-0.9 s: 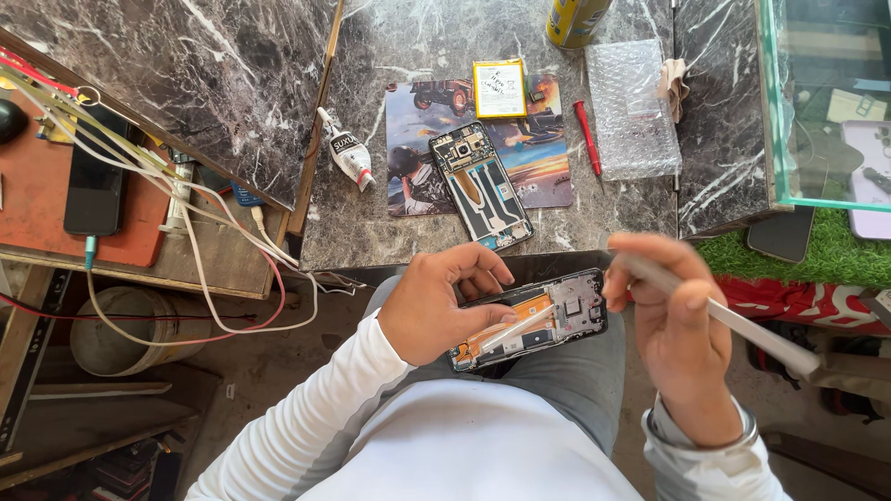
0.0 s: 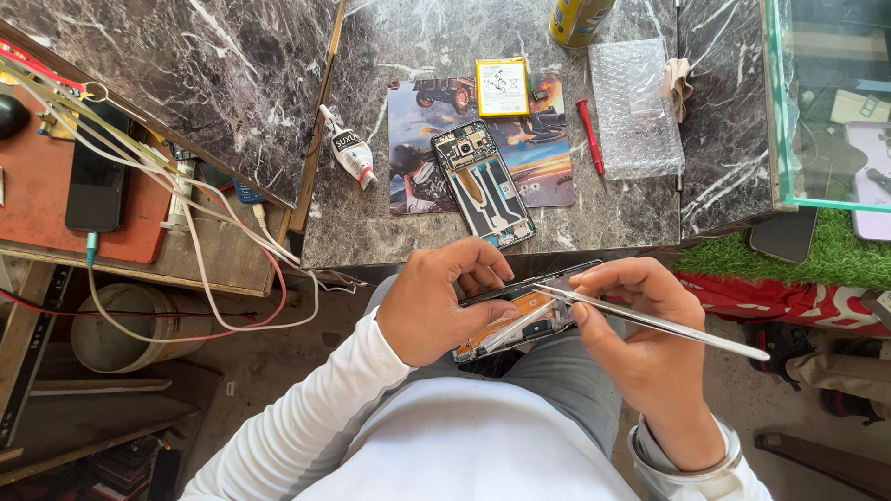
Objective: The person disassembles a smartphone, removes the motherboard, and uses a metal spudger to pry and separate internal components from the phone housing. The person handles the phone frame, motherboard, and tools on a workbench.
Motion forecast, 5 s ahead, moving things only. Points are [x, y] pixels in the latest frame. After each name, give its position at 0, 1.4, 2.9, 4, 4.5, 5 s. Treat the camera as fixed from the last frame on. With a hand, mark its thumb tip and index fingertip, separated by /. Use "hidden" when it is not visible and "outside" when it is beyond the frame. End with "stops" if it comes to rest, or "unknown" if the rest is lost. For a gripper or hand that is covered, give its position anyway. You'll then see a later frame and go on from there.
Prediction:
phone frame with orange flex cable: [529, 315] [523, 315] [521, 350] [512, 292] [512, 248] [373, 188]
metal spudger: [651, 321] [620, 336] [586, 289] [642, 203] [608, 318] [585, 325]
left hand: [513, 316]/[500, 280] [517, 314]/[494, 271] [517, 347]/[495, 292] [492, 296]/[456, 263] [474, 261]/[446, 242] [364, 216]/[340, 196]
right hand: [577, 309]/[590, 283] [557, 307]/[557, 278] [535, 314]/[555, 284] [594, 168]/[629, 173] [567, 286]/[595, 284] [543, 296]/[564, 290]

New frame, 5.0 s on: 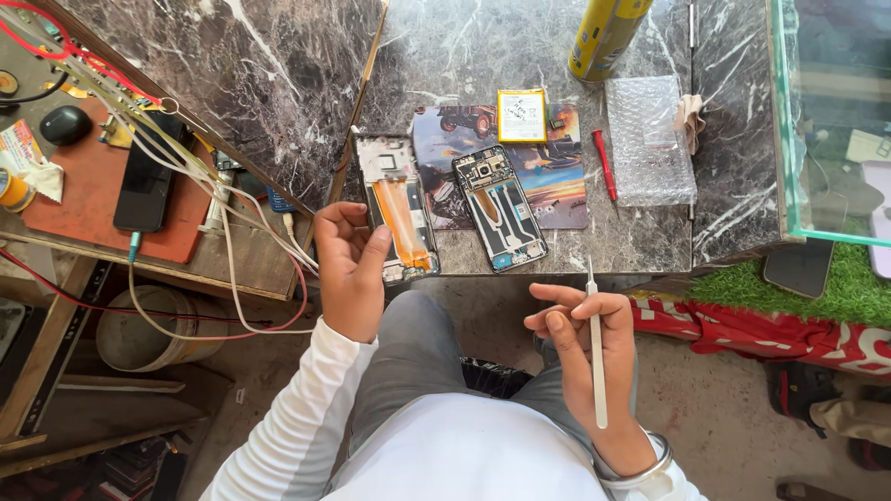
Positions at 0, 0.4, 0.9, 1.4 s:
phone frame with orange flex cable: [397, 206] [427, 218] [443, 200] [443, 204]
metal spudger: [596, 348] [596, 352] [636, 319] [631, 236]
left hand: [386, 231]/[365, 212] [415, 234]/[396, 207] [433, 215]/[414, 190] [418, 222]/[408, 206]
right hand: [555, 317]/[576, 312] [553, 326]/[574, 319] [606, 290]/[596, 269] [601, 209]/[613, 200]

